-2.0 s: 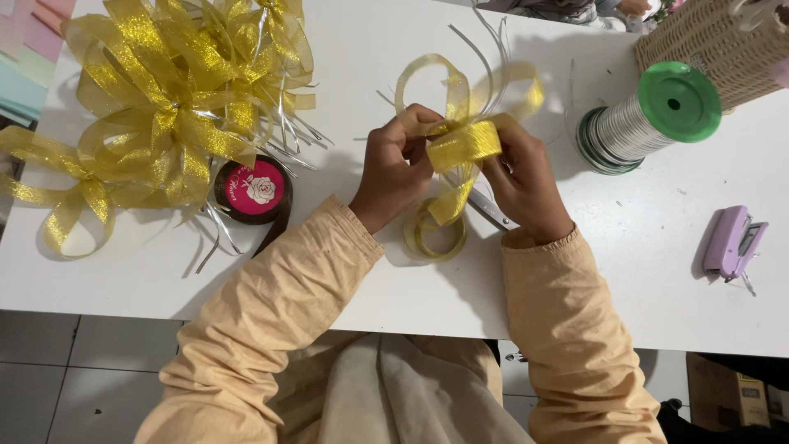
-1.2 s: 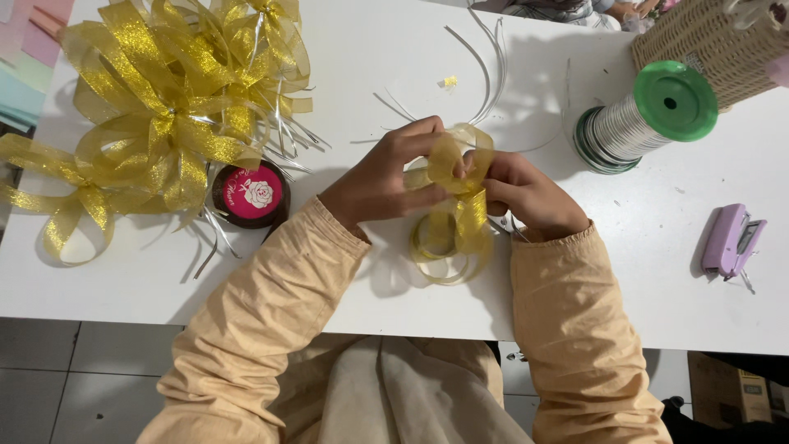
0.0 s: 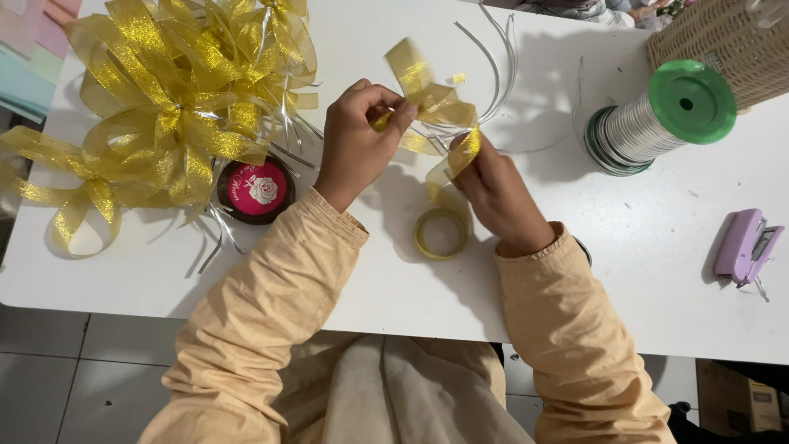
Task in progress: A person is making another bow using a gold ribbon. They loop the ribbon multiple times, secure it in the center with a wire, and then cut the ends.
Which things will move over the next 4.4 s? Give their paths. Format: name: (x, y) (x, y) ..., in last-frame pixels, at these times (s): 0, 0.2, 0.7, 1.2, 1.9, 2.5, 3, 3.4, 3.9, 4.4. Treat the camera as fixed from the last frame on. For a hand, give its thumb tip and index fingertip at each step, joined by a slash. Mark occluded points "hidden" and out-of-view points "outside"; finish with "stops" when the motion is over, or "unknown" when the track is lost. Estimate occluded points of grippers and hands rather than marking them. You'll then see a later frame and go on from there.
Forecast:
gold ribbon bow: (432, 111) (429, 123) (428, 132) (417, 116) (403, 112) (417, 116) (420, 112) (424, 115) (405, 135) (398, 172)
left hand: (414, 107)/(405, 113) (391, 77)/(418, 118) (437, 141)/(416, 133) (406, 125)/(403, 127) (407, 104)/(398, 93) (409, 115)/(407, 106) (420, 109)/(416, 113) (412, 118)/(410, 125) (487, 181)/(502, 177) (472, 166)/(463, 165)
right hand: (457, 154)/(457, 163) (484, 144)/(485, 159) (487, 152)/(478, 168) (478, 129)/(479, 126) (498, 124)/(501, 137) (441, 164)/(482, 152) (484, 132)/(504, 114) (488, 130)/(486, 139) (466, 153)/(468, 150) (471, 161)/(465, 158)

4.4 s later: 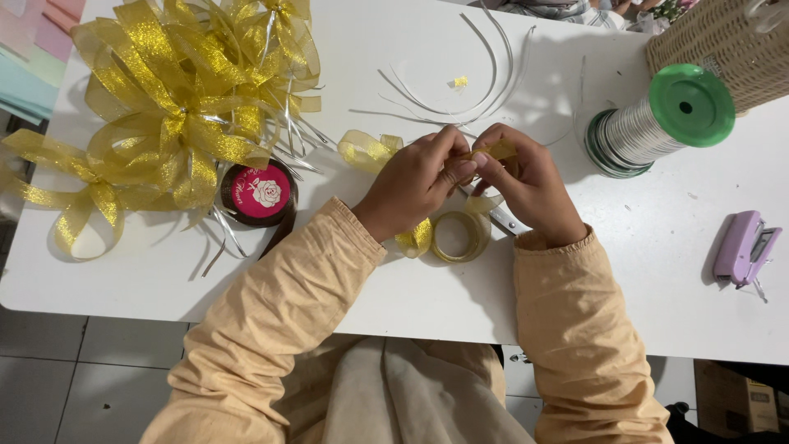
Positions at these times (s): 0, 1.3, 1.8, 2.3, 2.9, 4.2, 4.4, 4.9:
gold ribbon bow: (401, 173) (430, 183) (418, 185) (391, 155) (399, 144) (433, 198) stops
black-handled scissors: (503, 223) (503, 223) (503, 223) (518, 235) (538, 273) (513, 253) (508, 251) (506, 254)
left hand: (475, 167)/(466, 166) (469, 166)/(471, 135) (456, 150)/(466, 144) (425, 113)/(429, 109) (417, 103)/(422, 97) (478, 171)/(495, 151) (482, 179)/(500, 159) (483, 183)/(498, 162)
right hand: (474, 162)/(468, 159) (487, 156)/(493, 141) (515, 139)/(520, 133) (541, 274)/(569, 261) (544, 325)/(534, 300) (520, 292)/(480, 292) (510, 290)/(476, 292) (502, 285)/(480, 293)

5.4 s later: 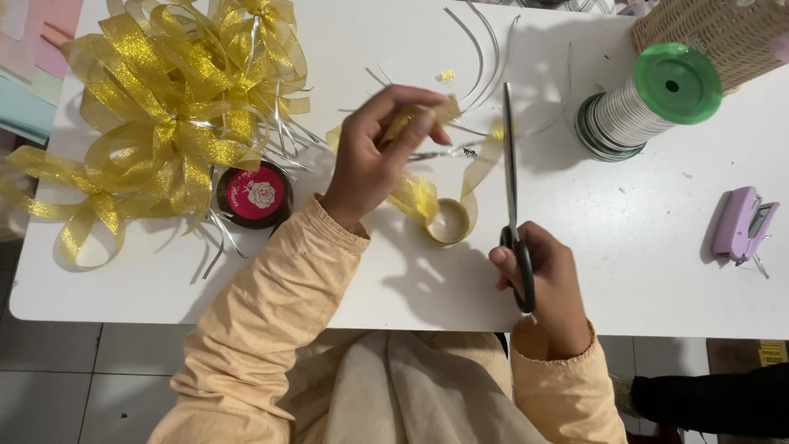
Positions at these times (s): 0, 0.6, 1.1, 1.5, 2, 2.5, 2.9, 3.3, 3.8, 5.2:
gold ribbon bow: (407, 173) (401, 108) (401, 89) (449, 125) (531, 94) (513, 136) (487, 135) (488, 138) (468, 185) (441, 137)
black-handled scissors: (514, 228) (528, 219) (516, 208) (528, 217) stops
left hand: (434, 118)/(449, 97) (354, 79)/(358, 37) (386, 89)/(318, 44) (436, 130)/(382, 115) (425, 119)/(361, 68) (435, 148)/(465, 145) (461, 167)/(468, 159) (463, 179)/(463, 175) (448, 144)/(438, 137) (448, 140)/(400, 101)
right hand: (487, 248)/(500, 261) (550, 255)/(564, 234) (542, 242)/(555, 216) (467, 156)/(458, 133) (540, 86)/(522, 93) (513, 137)/(504, 149) (488, 136)/(486, 144) (486, 143)/(485, 141) (479, 196)/(476, 190) (565, 95)/(546, 63)

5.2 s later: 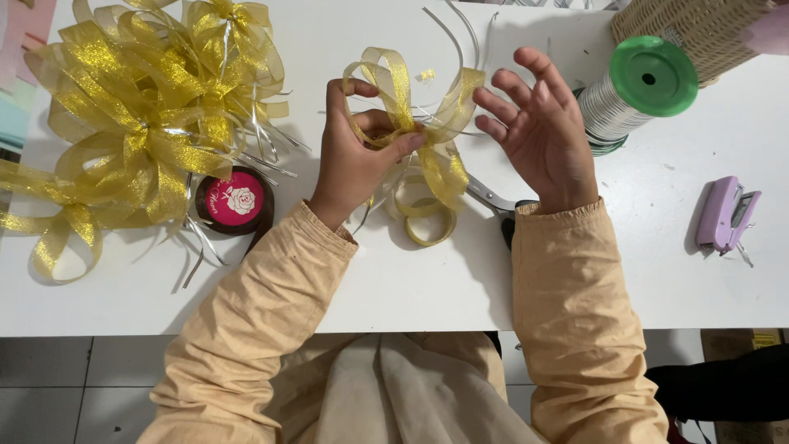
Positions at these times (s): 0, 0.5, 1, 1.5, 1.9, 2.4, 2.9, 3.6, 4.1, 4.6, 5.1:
gold ribbon bow: (417, 136) (418, 135) (424, 145) (387, 107) (381, 100) (379, 98) (390, 111) (373, 95) (354, 88) (394, 107) (430, 120)
left hand: (424, 138)/(374, 100) (419, 137)/(376, 106) (430, 149)/(392, 118) (384, 106)/(337, 101) (378, 98)/(328, 92) (374, 95)/(329, 94) (387, 104)/(342, 99) (361, 93)/(311, 98) (344, 79)/(301, 93) (395, 103)/(343, 106) (399, 128)/(392, 102)
right hand: (537, 89)/(518, 58) (486, 109)/(511, 79) (497, 86)/(514, 101) (442, 121)/(467, 100) (468, 110)/(470, 103) (425, 130)/(436, 101) (429, 135)/(437, 124) (442, 135)/(445, 165) (437, 133)/(440, 132) (440, 123)/(466, 78) (439, 130)/(444, 116)

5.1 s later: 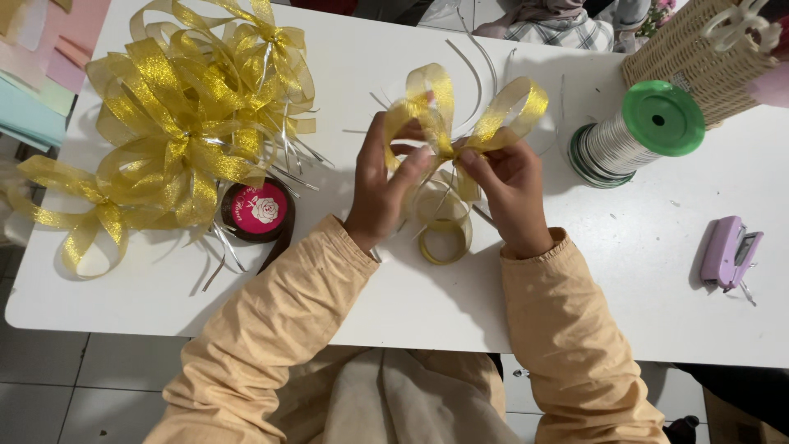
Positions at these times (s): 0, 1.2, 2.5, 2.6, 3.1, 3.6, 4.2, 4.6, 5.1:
gold ribbon bow: (454, 146) (471, 154) (445, 186) (447, 186) (447, 176) (473, 133) (253, 1) (227, 54) (294, 79)
left hand: (427, 152)/(420, 127) (404, 130)/(402, 137) (392, 144)/(399, 106) (382, 133)/(400, 109) (365, 124)/(367, 100) (414, 143)/(386, 96) (439, 171)/(421, 151) (408, 169)/(408, 167) (414, 179)/(414, 181)
right hand: (461, 156)/(465, 143) (474, 152)/(475, 140) (439, 227)/(428, 178) (442, 233)/(427, 179) (457, 198)/(431, 159) (480, 138)/(487, 127) (283, 4)/(293, 2) (240, 73)/(277, 61) (303, 59)/(319, 55)

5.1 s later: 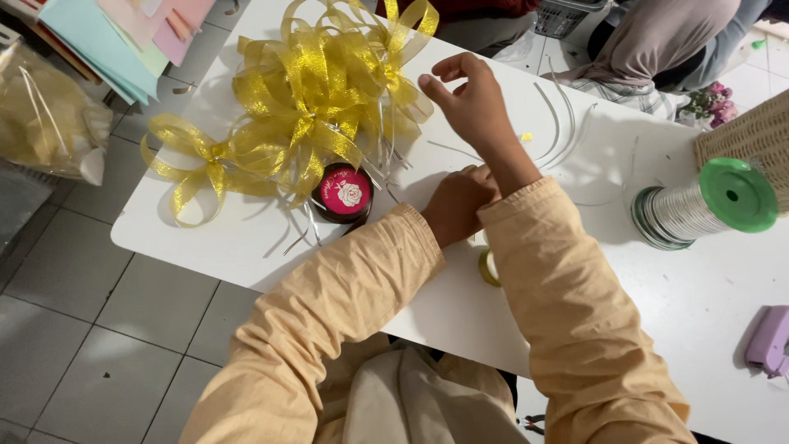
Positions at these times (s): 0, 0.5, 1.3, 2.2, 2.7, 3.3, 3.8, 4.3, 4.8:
gold ribbon roll with loose end: (491, 266) (525, 227) (518, 217) (519, 225) (517, 230) (533, 219) (531, 216) (525, 215) (523, 214)
left hand: (480, 202)/(480, 204) (512, 151)/(504, 159) (525, 181)/(518, 159) (537, 176)/(528, 185) (527, 183)/(561, 177) (530, 188)/(542, 154) (543, 212)/(539, 151) (530, 187)/(534, 147) (525, 187)/(508, 156)
right hand: (422, 75)/(434, 75) (549, 184)/(553, 152) (594, 164)/(602, 170) (563, 182)/(583, 158) (647, 166)/(645, 168) (534, 222)/(545, 211) (550, 184)/(568, 189) (539, 187)/(554, 186) (520, 192)/(534, 183)

